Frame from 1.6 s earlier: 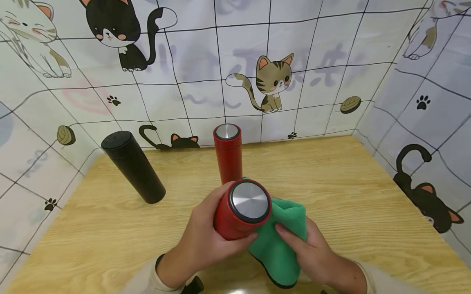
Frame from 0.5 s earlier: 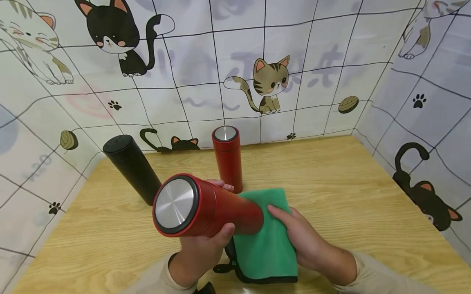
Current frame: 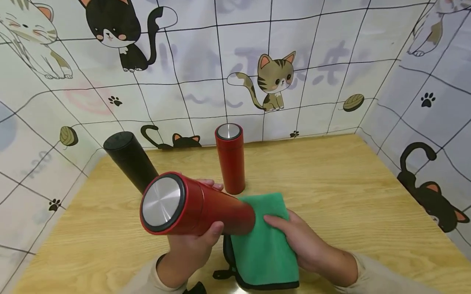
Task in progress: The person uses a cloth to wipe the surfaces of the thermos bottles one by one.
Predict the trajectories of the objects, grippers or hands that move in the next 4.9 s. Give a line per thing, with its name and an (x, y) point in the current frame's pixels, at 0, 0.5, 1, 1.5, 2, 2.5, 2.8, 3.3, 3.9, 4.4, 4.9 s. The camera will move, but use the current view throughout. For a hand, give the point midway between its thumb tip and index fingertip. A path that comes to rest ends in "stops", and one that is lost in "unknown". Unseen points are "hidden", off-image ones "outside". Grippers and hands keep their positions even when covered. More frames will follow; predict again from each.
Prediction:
red thermos bottle: (210, 211) (190, 171) (197, 163) stops
black thermos bottle: (136, 167) (136, 167) (136, 167) (136, 167) (136, 167) (136, 167) (140, 170) (149, 186) (203, 212) (236, 220) (244, 223)
green cloth: (263, 242) (259, 250) (257, 253) (256, 254) (258, 254) (257, 257) (257, 260) (260, 252) (267, 219) (276, 210) (283, 220)
left hand: (213, 196) (191, 152) (201, 145) (204, 143) (192, 167) (117, 147) (127, 144) (142, 160) (201, 186) (242, 197) (250, 201)
right hand: (263, 215) (258, 220) (256, 223) (255, 225) (255, 226) (257, 229) (258, 241) (260, 229) (275, 197) (287, 194) (283, 209)

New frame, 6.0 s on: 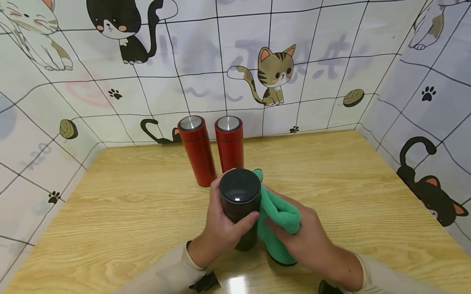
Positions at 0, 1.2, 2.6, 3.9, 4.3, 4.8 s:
left hand: (247, 192) (247, 192) (247, 193) (231, 187) (236, 191) (246, 197)
right hand: (268, 203) (271, 200) (273, 200) (277, 203) (278, 201) (282, 200)

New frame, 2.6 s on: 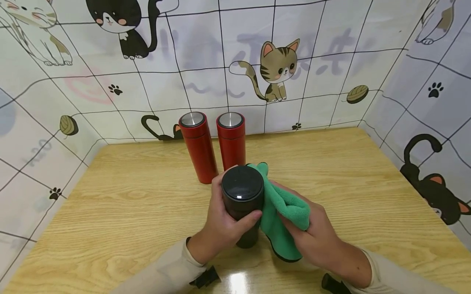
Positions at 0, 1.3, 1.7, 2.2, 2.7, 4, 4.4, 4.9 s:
black thermos bottle: (244, 209) (241, 208) (243, 209) (245, 212) (246, 211) (245, 216) stops
left hand: (249, 191) (234, 184) (238, 188) (249, 194) (250, 192) (253, 202) (254, 207) (255, 201)
right hand: (275, 198) (280, 201) (282, 199) (285, 198) (282, 198) (275, 201) stops

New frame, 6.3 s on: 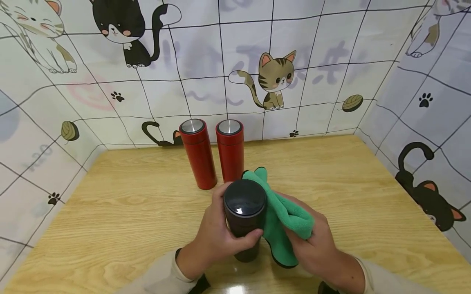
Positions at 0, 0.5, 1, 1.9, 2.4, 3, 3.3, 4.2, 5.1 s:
black thermos bottle: (246, 223) (246, 222) (240, 214) (225, 217) (225, 216) (226, 215) (229, 214) (236, 218) (214, 215)
green cloth: (283, 217) (281, 218) (286, 214) (273, 205) (272, 206) (273, 204) (278, 207) (276, 231) (267, 236)
left hand: (253, 205) (257, 206) (256, 205) (254, 205) (254, 205) (256, 205) (257, 204) (249, 207) (219, 204)
right hand: (277, 204) (274, 205) (285, 200) (279, 201) (276, 206) (278, 204) (279, 197) (262, 211) (260, 215)

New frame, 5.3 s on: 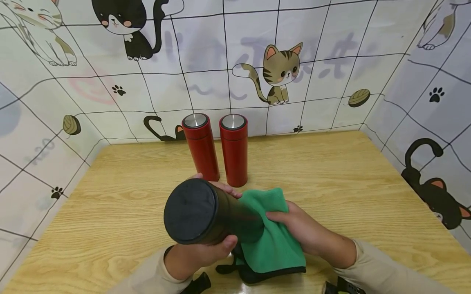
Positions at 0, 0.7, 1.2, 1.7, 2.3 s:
black thermos bottle: (221, 217) (186, 181) (162, 157) (168, 152) (170, 151)
left hand: (219, 202) (190, 168) (164, 136) (168, 132) (158, 144)
right hand: (263, 210) (263, 204) (280, 214) (283, 223) (273, 197)

